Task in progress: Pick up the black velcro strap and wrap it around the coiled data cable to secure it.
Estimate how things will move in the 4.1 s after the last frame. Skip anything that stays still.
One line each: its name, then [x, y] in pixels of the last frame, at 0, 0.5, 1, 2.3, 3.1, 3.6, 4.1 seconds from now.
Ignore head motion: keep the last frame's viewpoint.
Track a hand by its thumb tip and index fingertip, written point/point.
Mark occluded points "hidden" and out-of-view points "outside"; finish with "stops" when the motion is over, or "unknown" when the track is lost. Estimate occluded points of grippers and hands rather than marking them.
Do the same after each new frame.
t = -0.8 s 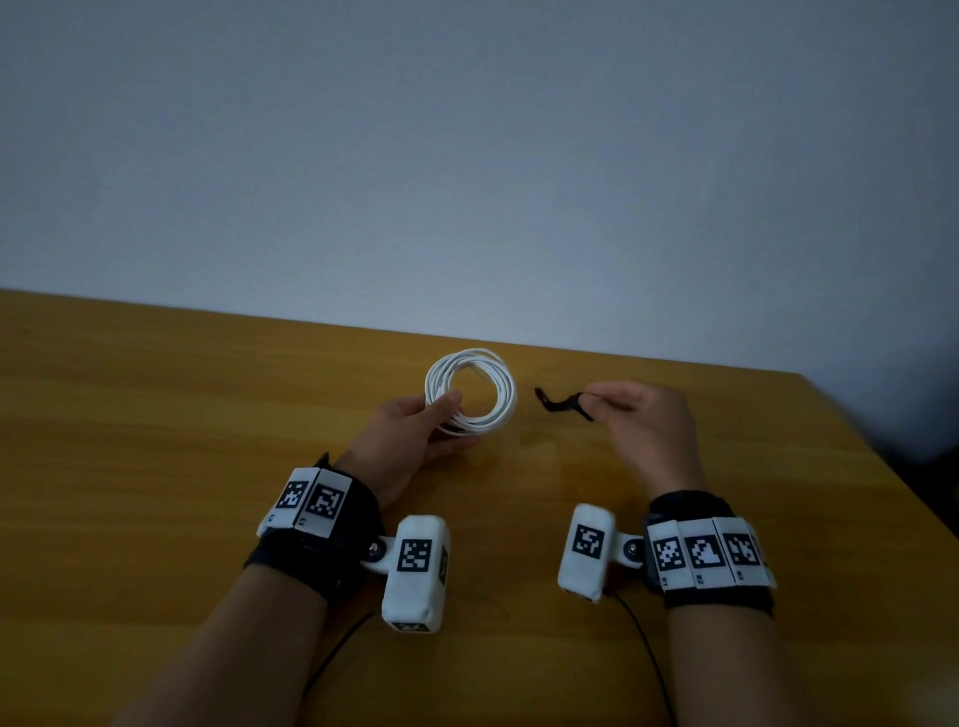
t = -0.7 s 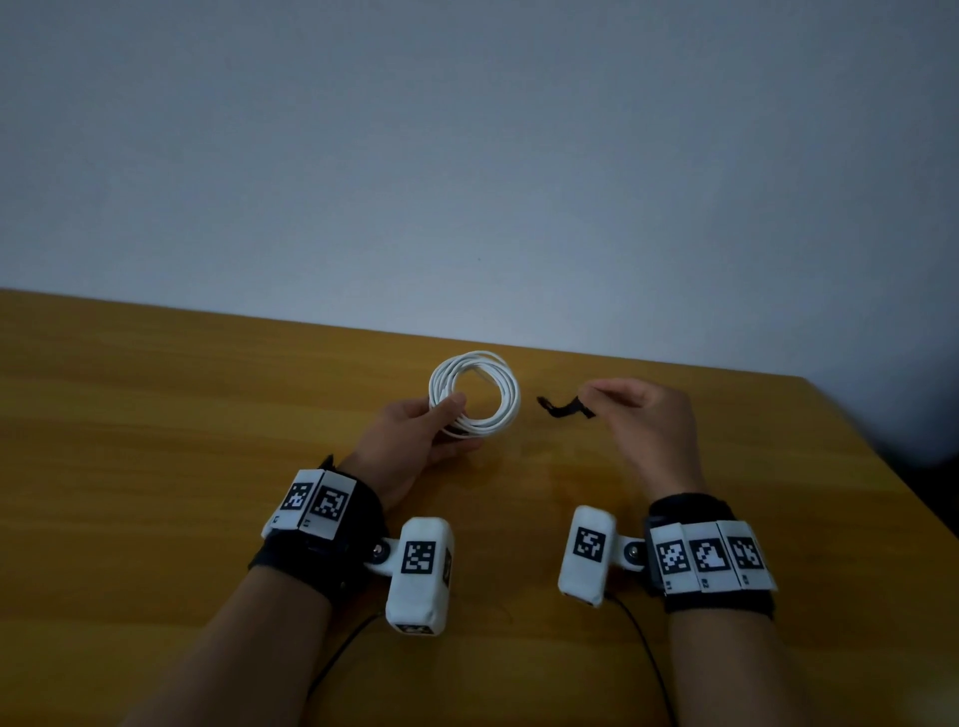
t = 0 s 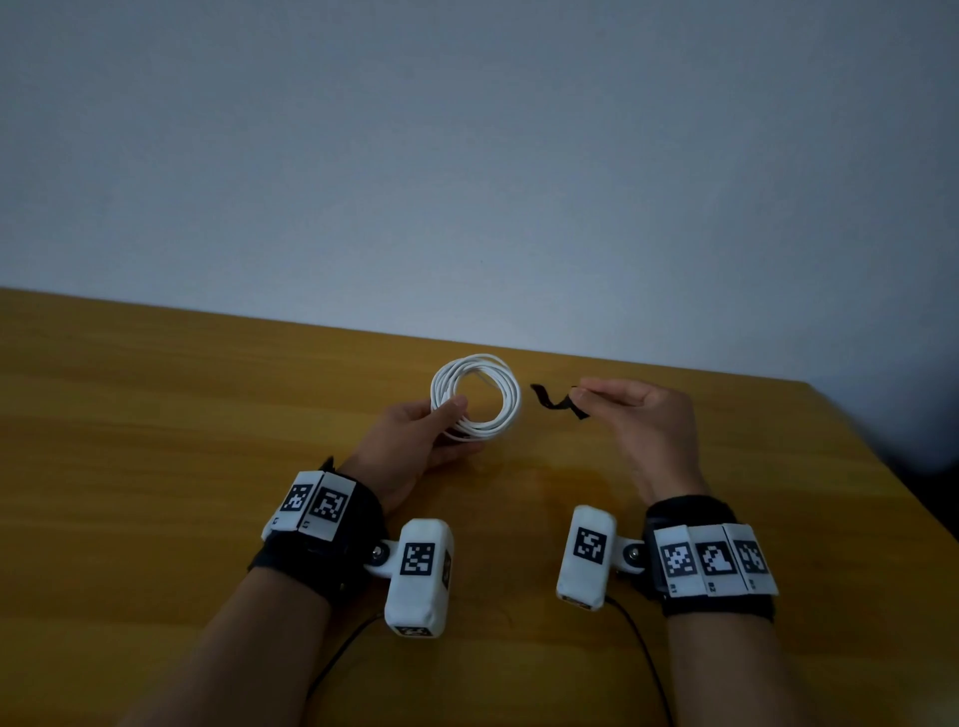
coiled white data cable: [475, 397] [475, 397] [476, 399] [488, 413] [501, 425] stops
black velcro strap: [559, 403] [580, 386] [571, 388] [522, 387] [525, 388] [529, 385] [536, 392]
left hand: [460, 398]/[471, 418] [460, 398]/[472, 419] [460, 399]/[473, 418] [479, 413]/[487, 429] [484, 424]/[492, 444] stops
right hand: [572, 392]/[581, 380] [586, 389]/[597, 387] [580, 387]/[596, 400] [526, 395]/[514, 348] [512, 395]/[525, 356] [509, 403]/[523, 364] [513, 405]/[554, 405]

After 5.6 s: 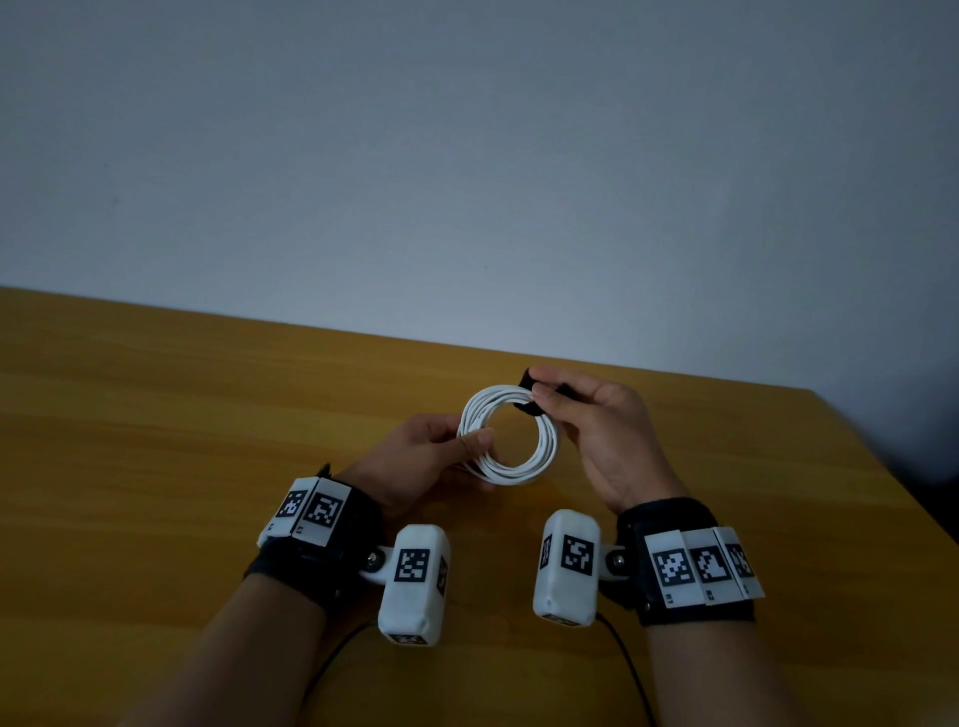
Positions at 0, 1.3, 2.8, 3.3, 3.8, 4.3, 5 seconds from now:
black velcro strap: [533, 396] [531, 411] [525, 419] [529, 421] [516, 425] stops
left hand: [490, 434]/[497, 457] [490, 435]/[492, 461] [490, 434]/[491, 462] [489, 436]/[490, 462] [481, 428]/[482, 457] [471, 423]/[478, 450] [472, 424]/[480, 455]
right hand: [533, 396]/[532, 374] [524, 403]/[538, 391] [528, 411]/[534, 402] [535, 407]/[542, 401] [533, 417]/[536, 399] [525, 407]/[524, 394] [521, 414]/[524, 396]

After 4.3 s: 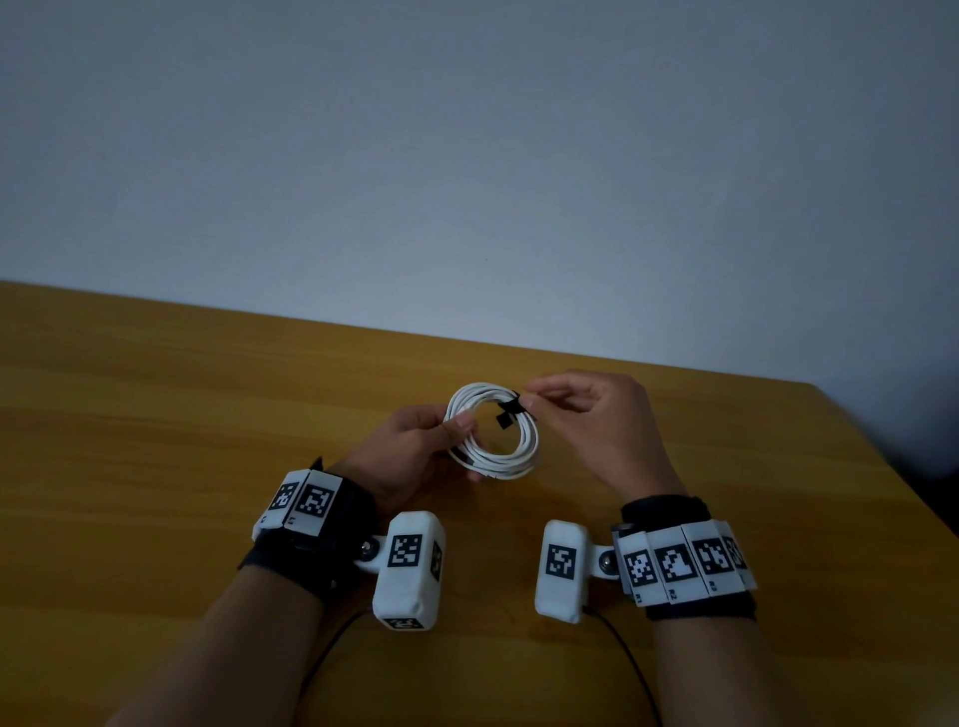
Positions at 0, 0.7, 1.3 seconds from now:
coiled white data cable: [491, 430] [498, 431] [516, 403]
black velcro strap: [511, 409] [517, 413] [541, 402]
left hand: [471, 415]/[478, 443] [472, 416]/[479, 447] [447, 391]/[464, 396]
right hand: [525, 400]/[524, 386] [521, 407]/[524, 389] [544, 398]/[550, 392]

